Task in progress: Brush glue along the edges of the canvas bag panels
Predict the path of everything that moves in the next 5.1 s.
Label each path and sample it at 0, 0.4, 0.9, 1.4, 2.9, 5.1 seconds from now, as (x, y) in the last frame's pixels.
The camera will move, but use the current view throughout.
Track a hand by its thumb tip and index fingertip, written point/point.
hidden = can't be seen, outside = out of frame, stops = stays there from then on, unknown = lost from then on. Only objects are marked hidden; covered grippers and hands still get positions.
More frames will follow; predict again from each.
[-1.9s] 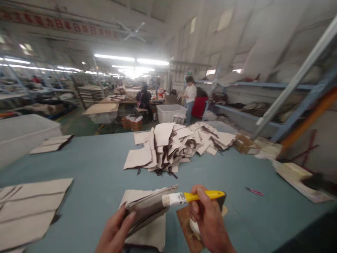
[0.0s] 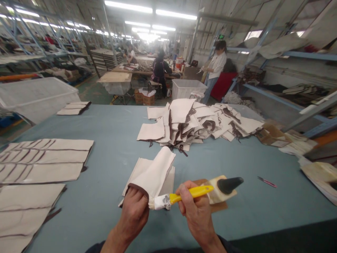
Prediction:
yellow-handled glue brush: (181, 197) (188, 190) (184, 200) (193, 196) (194, 181) (210, 140)
beige canvas bag panel with brown trim: (152, 176) (152, 177) (153, 181) (156, 182) (170, 216) (185, 179)
left hand: (144, 198)/(153, 204) (146, 197)/(155, 200) (148, 199)/(155, 206) (150, 201)/(157, 209) (160, 196)/(165, 198) (159, 197)/(159, 184)
right hand: (181, 182)/(178, 197) (184, 180)/(184, 193) (178, 188)/(178, 203) (183, 189)/(183, 202) (189, 178)/(185, 181) (205, 135)/(198, 141)

